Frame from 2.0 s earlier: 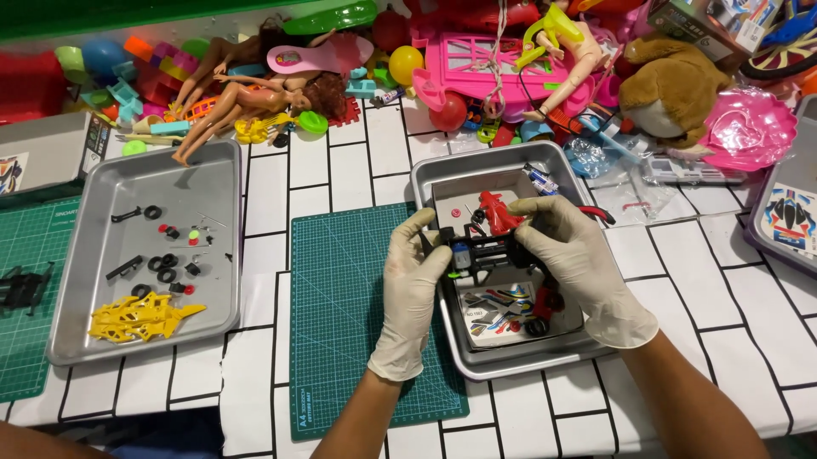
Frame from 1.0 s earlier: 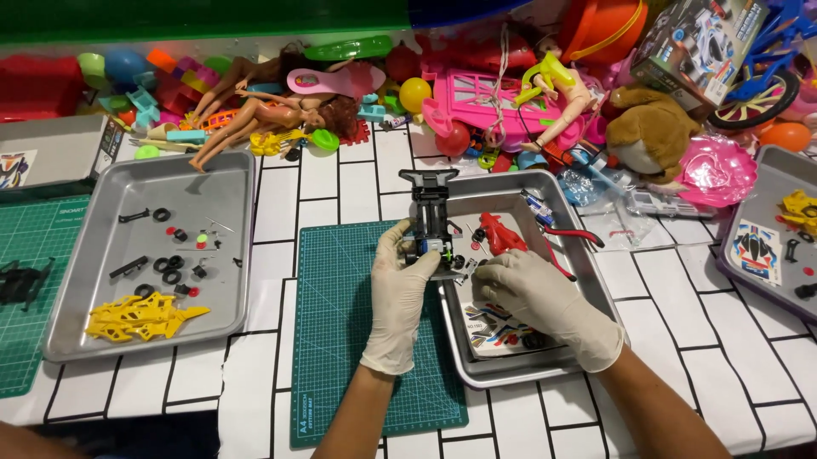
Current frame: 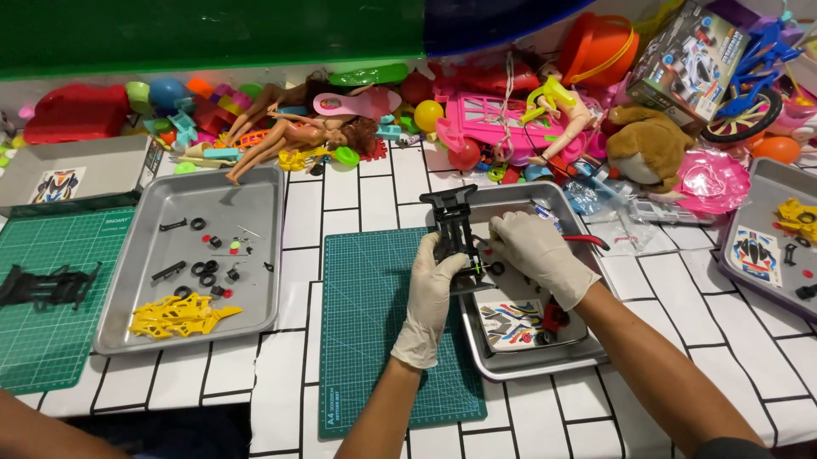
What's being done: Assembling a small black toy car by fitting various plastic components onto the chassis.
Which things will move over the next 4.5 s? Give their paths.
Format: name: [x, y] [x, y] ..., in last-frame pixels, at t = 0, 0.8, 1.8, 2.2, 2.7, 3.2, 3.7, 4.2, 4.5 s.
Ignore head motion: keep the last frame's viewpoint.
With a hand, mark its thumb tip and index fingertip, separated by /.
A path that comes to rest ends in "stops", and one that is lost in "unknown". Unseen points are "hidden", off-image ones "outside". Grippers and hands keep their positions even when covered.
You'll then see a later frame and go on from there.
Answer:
small black wheel: hidden [498, 258] [499, 259] [497, 258] [494, 258] [491, 263] [490, 265] [490, 268] [480, 258]
right hand: [495, 250]/[503, 237] [498, 270]/[486, 246] [498, 264]/[495, 257] [501, 262]/[495, 255] [499, 264]/[495, 255] [496, 270]/[490, 255] [493, 272]/[487, 258] [493, 273]/[486, 260] [507, 256]/[507, 240]

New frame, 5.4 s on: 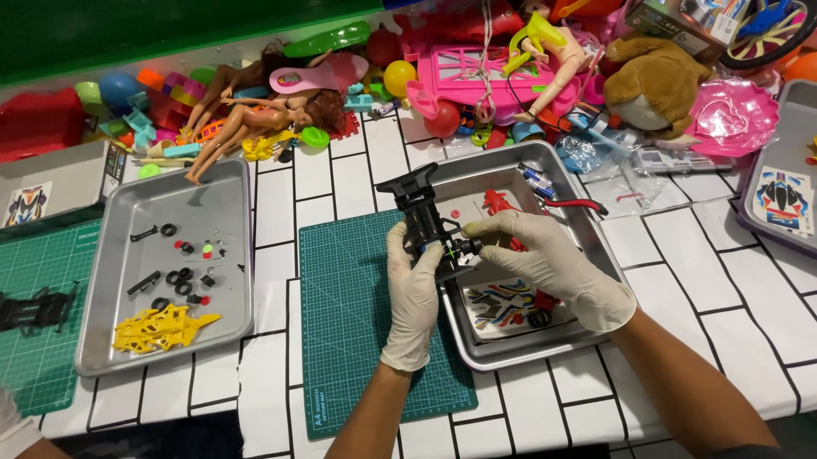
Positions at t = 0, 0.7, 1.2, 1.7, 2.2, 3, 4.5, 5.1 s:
black toy car chassis: [425, 221] [426, 220] [424, 221] [425, 222] [428, 224] [430, 224] [417, 219] [402, 227]
small black wheel: [472, 246] [470, 248] [471, 250] [470, 252] [471, 255] [471, 255] [458, 229] [448, 216]
small black wheel: hidden hidden hidden hidden hidden hidden [561, 269] [458, 261]
left hand: [449, 245]/[429, 221] [453, 245]/[430, 223] [448, 244]/[427, 223] [451, 242]/[429, 220] [455, 244]/[430, 220] [462, 249]/[438, 220] [408, 237]/[410, 220] [436, 237]/[408, 217]
right hand: [476, 253]/[467, 229] [473, 252]/[468, 232] [474, 253]/[471, 235] [472, 255]/[470, 239] [472, 258]/[469, 245] [470, 260]/[465, 245] [576, 289]/[574, 269] [461, 269]/[453, 245]

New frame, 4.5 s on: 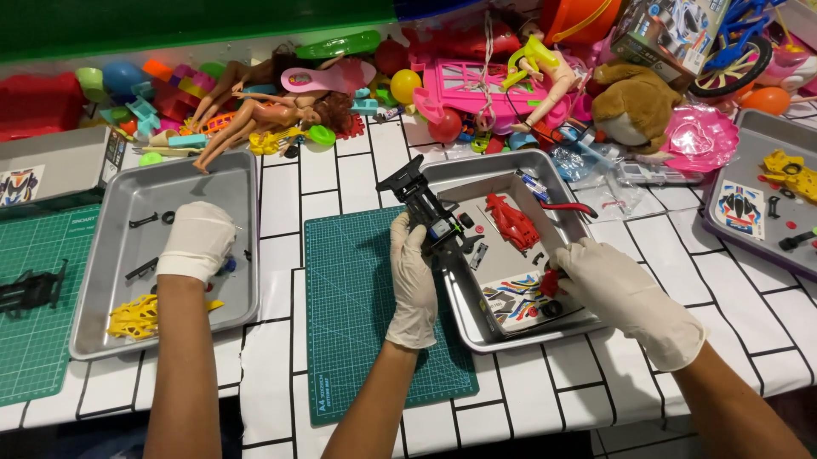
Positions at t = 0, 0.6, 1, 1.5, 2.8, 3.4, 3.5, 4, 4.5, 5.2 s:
black toy car chassis: [428, 210] [413, 218] [477, 224] [508, 223] [471, 261] [470, 262] [466, 264] stops
small black wheel: [466, 221] [457, 208] hidden hidden [441, 233] [437, 238] [433, 240] stops
small black wheel: [554, 265] [468, 248] hidden hidden [497, 227] [490, 228] [488, 228] stops
left hand: [420, 226]/[420, 212] [446, 228]/[419, 209] [515, 279]/[481, 204] [470, 241]/[476, 217] [465, 227]/[465, 220] [476, 231]/[465, 211] [476, 236]/[463, 217] [483, 235]/[461, 219] [480, 236]/[459, 222] [478, 234]/[457, 226]
right hand: [568, 284]/[566, 265] [471, 255]/[463, 233] [529, 187]/[515, 176] [557, 180]/[544, 174] [492, 236]/[496, 210] [489, 235]/[489, 209] [486, 236]/[485, 212] stops

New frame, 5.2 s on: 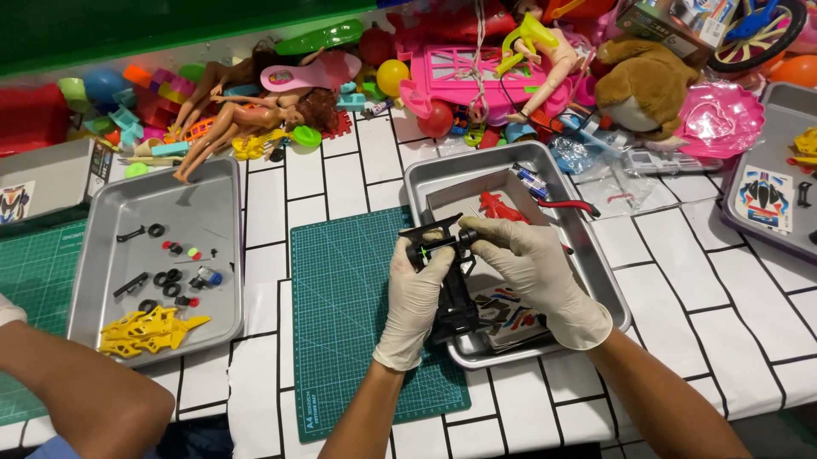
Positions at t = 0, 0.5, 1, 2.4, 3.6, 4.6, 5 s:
black toy car chassis: [448, 279] [459, 273] [472, 276] [452, 283] [463, 267] stops
small black wheel: [415, 255] [426, 261] [441, 272] [421, 261] [432, 246] [428, 252] [427, 251]
small black wheel: [468, 237] [479, 234] [484, 237] [472, 246] [488, 229] [482, 232] [481, 233]
left hand: [463, 245]/[441, 235] [471, 248]/[445, 233] [478, 257]/[456, 244] [474, 253]/[449, 234] [476, 251]/[455, 229] [477, 252]/[459, 243] [473, 251]/[457, 242]
right hand: [467, 245]/[468, 219] [468, 246]/[478, 213] [481, 245]/[483, 221] [475, 247]/[471, 238] [487, 234]/[484, 214] [499, 217]/[487, 188] [508, 219]/[491, 197]

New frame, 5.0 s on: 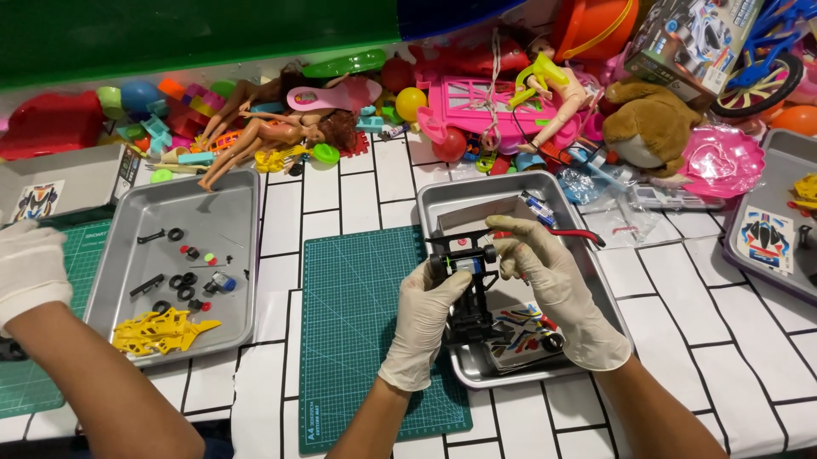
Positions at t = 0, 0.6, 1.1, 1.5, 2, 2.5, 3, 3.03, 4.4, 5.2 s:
black toy car chassis: [467, 287] [463, 288] [465, 289] [465, 288] [455, 264] [494, 271] [495, 265] [492, 262] [495, 267] [450, 246]
small black wheel: [490, 254] [489, 255] [490, 255] [490, 255] [447, 227] hidden hidden hidden hidden hidden
left hand: [482, 270]/[467, 261] [486, 267]/[468, 263] [490, 267]/[473, 262] [486, 268]/[472, 261] [452, 255]/[433, 242] [446, 260]/[466, 245] [476, 279]/[477, 248] [472, 274]/[473, 243] [498, 298]/[491, 263] [469, 270]/[447, 247]
right hand: [516, 242]/[500, 220] [515, 242]/[494, 218] [490, 257]/[487, 242] [506, 240]/[485, 248] [479, 284]/[473, 246] [498, 248]/[509, 211] [526, 222]/[530, 195] [527, 222]/[533, 193] [503, 249]/[508, 216] [515, 276]/[519, 241]

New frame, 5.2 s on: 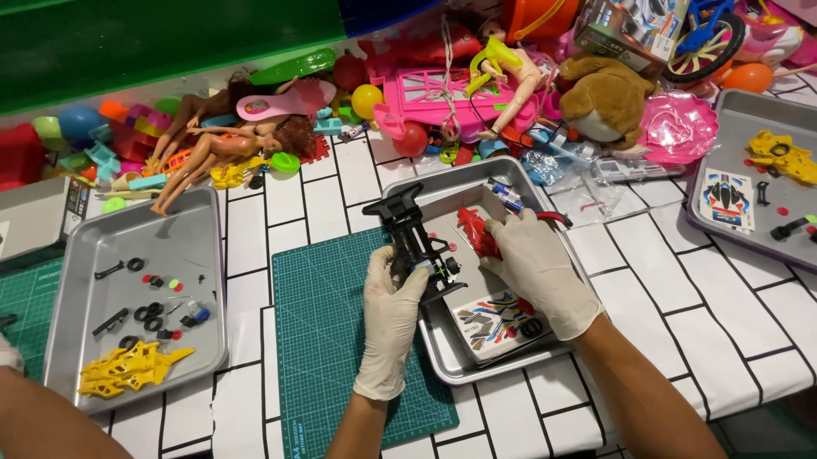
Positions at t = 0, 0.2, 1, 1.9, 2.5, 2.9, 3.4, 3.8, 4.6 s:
black toy car chassis: [414, 245] [417, 245] [403, 245] [394, 244] stops
left hand: [435, 267]/[411, 246] [441, 265]/[417, 248] [427, 263]/[404, 246] [415, 260]/[397, 241] stops
right hand: [487, 264]/[488, 229] [485, 266]/[485, 232] [472, 269]/[460, 234] [485, 267]/[475, 210] [490, 259]/[479, 224] [485, 264]/[485, 247] [489, 265]/[495, 258] [497, 269]/[508, 266] [484, 268]/[486, 259]

